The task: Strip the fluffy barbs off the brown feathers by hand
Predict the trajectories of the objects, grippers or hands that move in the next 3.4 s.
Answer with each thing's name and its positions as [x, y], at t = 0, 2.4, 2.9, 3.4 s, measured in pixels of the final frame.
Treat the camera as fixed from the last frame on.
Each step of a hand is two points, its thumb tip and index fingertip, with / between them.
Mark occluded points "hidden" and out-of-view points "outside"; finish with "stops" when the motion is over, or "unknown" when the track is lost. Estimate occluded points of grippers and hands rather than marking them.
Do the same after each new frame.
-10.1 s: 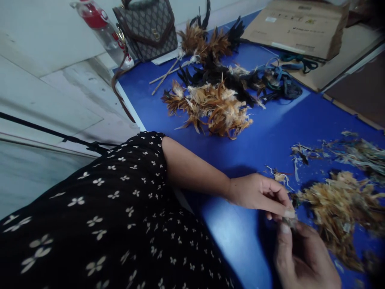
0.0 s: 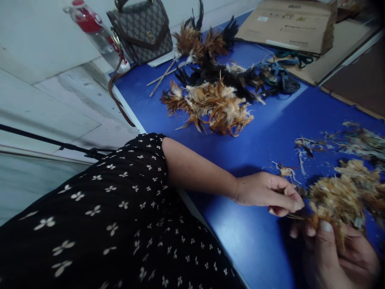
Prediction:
small bunch of brown feathers: [298, 208] [298, 198] [305, 213] [305, 222]
left hand: [310, 220]/[300, 208] [318, 208]/[296, 207] [324, 232]/[298, 222] [319, 248]/[297, 230]

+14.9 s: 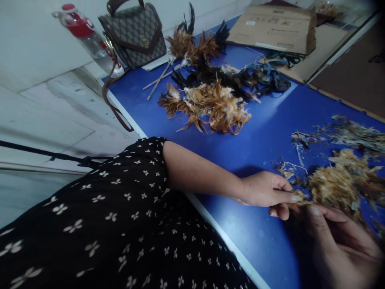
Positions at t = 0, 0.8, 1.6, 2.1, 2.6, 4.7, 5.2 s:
small bunch of brown feathers: [298, 199] [302, 201] [304, 226] [300, 171] [305, 189] [308, 202] [305, 213]
left hand: [312, 202]/[297, 208] [323, 212]/[296, 209] [327, 249]/[294, 234] [309, 175]/[302, 179] [321, 197]/[302, 201] [330, 207]/[308, 212] [327, 236]/[298, 223]
right hand: [309, 212]/[315, 208] [306, 214]/[316, 198] [306, 223]/[309, 221] unknown

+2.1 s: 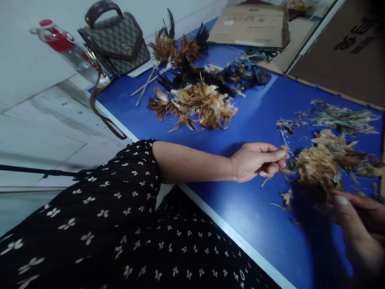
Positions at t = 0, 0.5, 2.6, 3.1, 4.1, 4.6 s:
small bunch of brown feathers: [283, 153] [288, 168] [291, 179] [292, 190] [278, 205] [281, 207]
left hand: [290, 154]/[285, 160] [301, 172]/[287, 179] [309, 179]/[293, 189] [308, 205]/[286, 200] [303, 204]/[289, 205] [306, 209]/[288, 210]

